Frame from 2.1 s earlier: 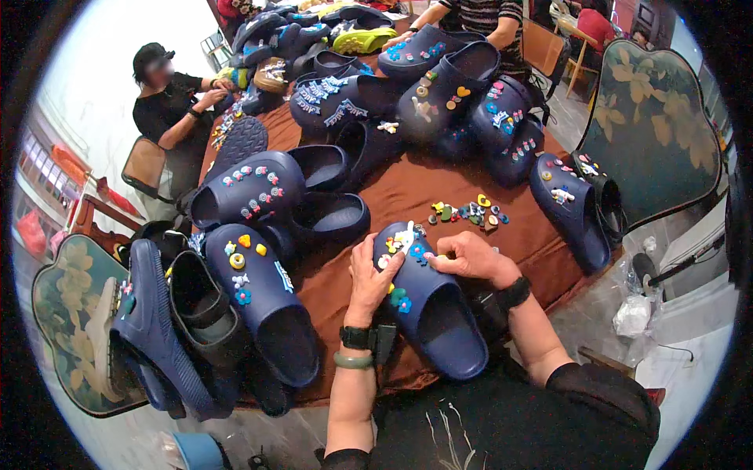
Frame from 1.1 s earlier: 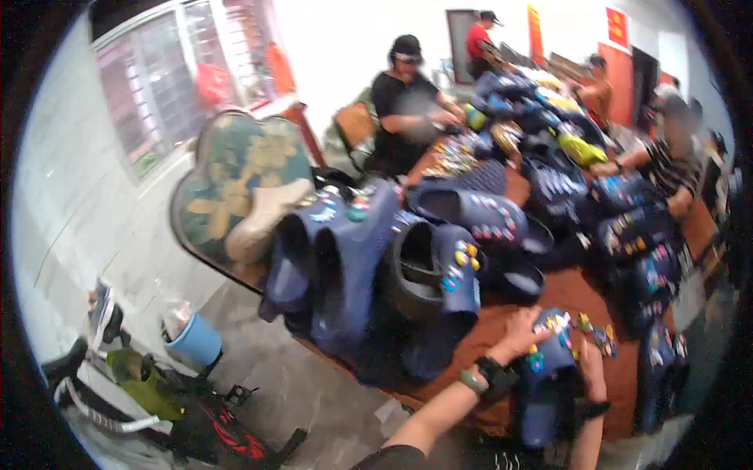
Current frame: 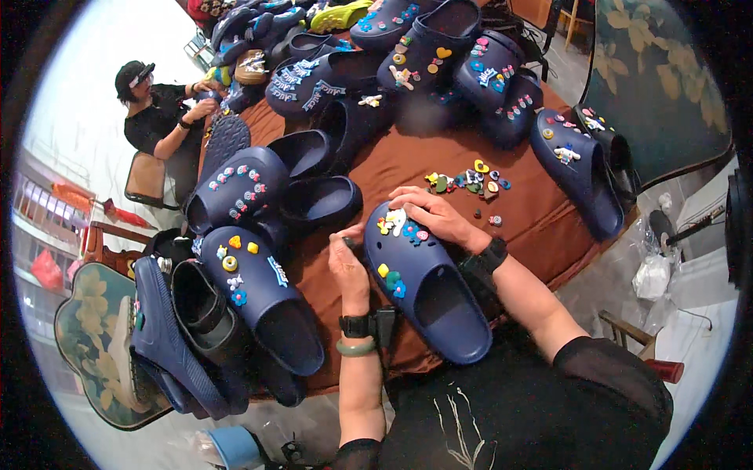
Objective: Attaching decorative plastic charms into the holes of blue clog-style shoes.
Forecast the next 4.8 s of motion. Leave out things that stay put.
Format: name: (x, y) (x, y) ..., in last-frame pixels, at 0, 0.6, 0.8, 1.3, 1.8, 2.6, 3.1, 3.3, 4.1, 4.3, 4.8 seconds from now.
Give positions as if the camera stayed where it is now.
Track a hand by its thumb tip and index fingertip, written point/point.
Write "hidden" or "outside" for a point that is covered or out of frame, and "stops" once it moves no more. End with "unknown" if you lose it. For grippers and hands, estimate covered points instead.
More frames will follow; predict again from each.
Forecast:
white cartoon character charm: (395, 221) (395, 221) (396, 213) (394, 211) (396, 215) (362, 220) (398, 204) (405, 198) (410, 201) stops
left hand: (337, 237)/(359, 230) (384, 187)/(380, 203) (412, 214)/(373, 209) (391, 216)/(380, 211) (407, 223)/(369, 218) (346, 205)/(364, 220) (383, 209)/(381, 215) (388, 234)/(383, 225) (387, 237)/(375, 229) stops
right hand: (405, 212)/(392, 208) (409, 204)/(407, 200) (415, 192)/(420, 194) (412, 199)/(410, 197) (406, 217)/(395, 203) (403, 215)/(398, 208) (404, 209)/(400, 204) (409, 197)/(406, 197) (395, 242)/(402, 238) (394, 241)/(404, 235) (408, 223)/(432, 225)

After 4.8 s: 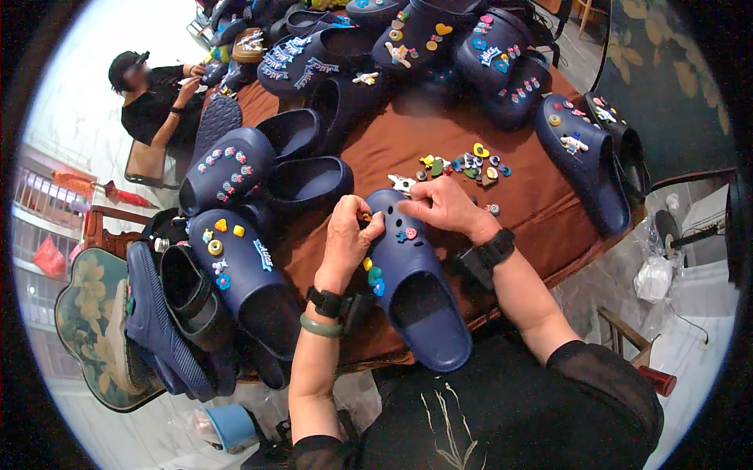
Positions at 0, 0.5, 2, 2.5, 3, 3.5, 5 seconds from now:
left hand: (380, 217)/(364, 213) (350, 251)/(348, 229) (387, 291)/(382, 269) (392, 271)/(383, 283) (373, 269)/(370, 288) (396, 275)/(378, 291) (377, 290)/(370, 296)
right hand: (398, 208)/(425, 210) (402, 232)/(423, 218) (401, 219)/(430, 218) (425, 178)/(443, 197) (390, 261)/(403, 253) (391, 257)/(409, 248) (393, 251)/(410, 244)

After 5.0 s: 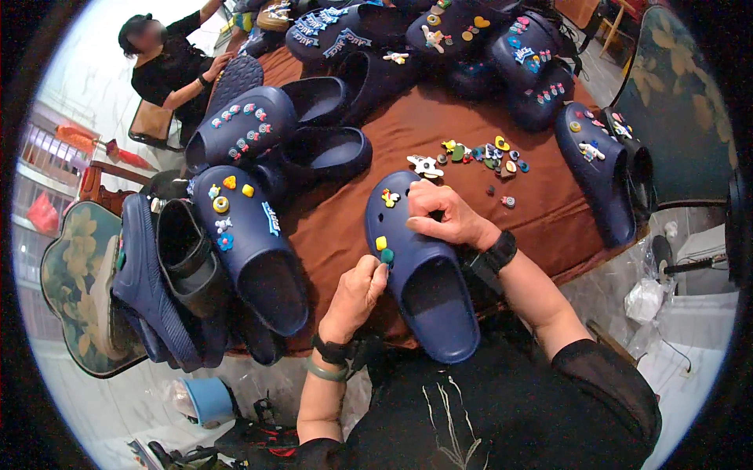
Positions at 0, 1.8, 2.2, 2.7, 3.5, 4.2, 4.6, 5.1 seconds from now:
blue flower charm: (396, 266) (396, 266) (397, 257) (351, 245) (358, 262) (363, 277) (362, 268) (359, 257)
green charm: (387, 256) (387, 256) (387, 256) (387, 256) (369, 262) (354, 266) (354, 258) (354, 247)
left hand: (385, 269)/(376, 274) (393, 272)/(388, 247) (391, 259)/(395, 250) (344, 246)/(356, 240) (392, 253)/(374, 278) (343, 254)/(366, 257) (383, 233)/(369, 258) (371, 240)/(375, 258)
right hand: (410, 229)/(427, 225) (414, 226)/(433, 222) (412, 225)/(431, 221) (414, 225)/(432, 222) (411, 226)/(432, 222) (463, 169)/(470, 184) (450, 184)/(461, 201) (450, 173)/(461, 193)

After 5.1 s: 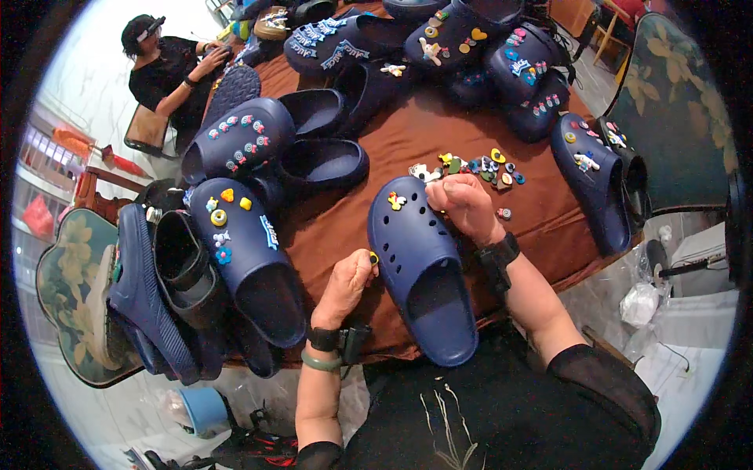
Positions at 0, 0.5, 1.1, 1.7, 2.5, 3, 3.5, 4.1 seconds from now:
yellow square charm: (373, 258) (364, 241) hidden hidden hidden hidden hidden hidden
left hand: (368, 253)/(371, 271) (354, 230)/(355, 241) (390, 200)/(369, 210) (345, 193)/(366, 203) (423, 153)/(421, 158) (408, 174)/(413, 168) (408, 183)/(412, 168) (412, 183)/(415, 170)
right hand: (447, 187)/(457, 206) (435, 190)/(437, 200) (416, 199)/(424, 212) (453, 176)/(456, 186) (487, 148)/(476, 149) (465, 148)/(455, 153) (460, 153)/(453, 160) (457, 153)/(451, 160)

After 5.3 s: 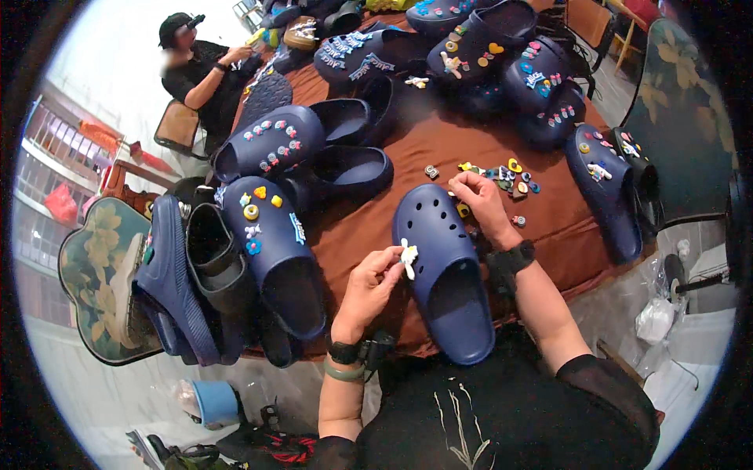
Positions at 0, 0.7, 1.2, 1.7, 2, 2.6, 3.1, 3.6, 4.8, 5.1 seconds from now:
round yellow charm: (462, 210) (462, 210) (462, 210) (462, 210) (462, 210) (460, 195) (426, 217) (402, 226) (407, 223) (406, 217)
left hand: (404, 265)/(402, 252) (406, 277)/(422, 260) (409, 272)/(410, 244) (392, 250)/(391, 230) (392, 229)/(389, 215) (388, 218)/(386, 207) (425, 229)/(422, 218) (401, 227)/(404, 221) (408, 230)/(402, 228) (406, 223)/(400, 221)
right hand: (451, 183)/(451, 192) (447, 189)/(449, 194) (448, 188)/(451, 194) (446, 189)/(449, 194) (497, 156)/(490, 164) (462, 203)/(457, 195) (434, 228)/(434, 217) (432, 219)/(432, 210) (428, 219)/(431, 214) (453, 184)/(451, 185)

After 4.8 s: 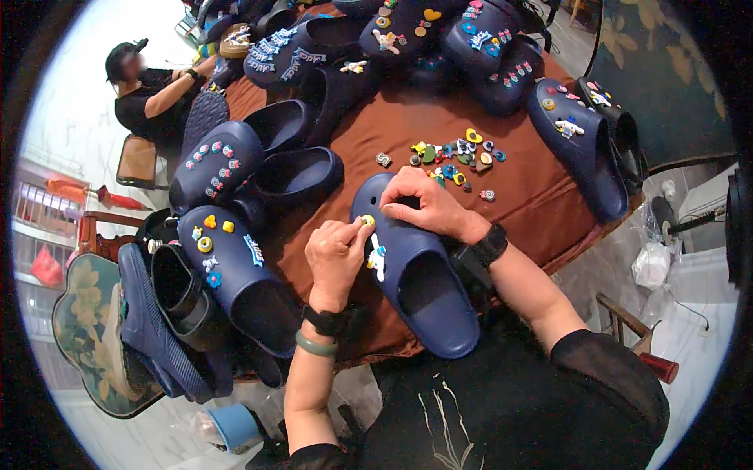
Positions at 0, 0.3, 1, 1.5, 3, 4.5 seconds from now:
small round pale charm: hidden hidden hidden (398, 196) (407, 219) (422, 230)
left hand: (370, 228)/(363, 226) (366, 221)/(360, 219) (366, 219)/(367, 203) (379, 231)/(368, 199) (401, 229)/(402, 217) (409, 264)/(418, 229)
right hand: (386, 214)/(389, 208) (407, 171)/(406, 172) (406, 170)/(407, 164) (408, 192)/(406, 187) (409, 185)/(401, 190) (437, 224)/(428, 219)

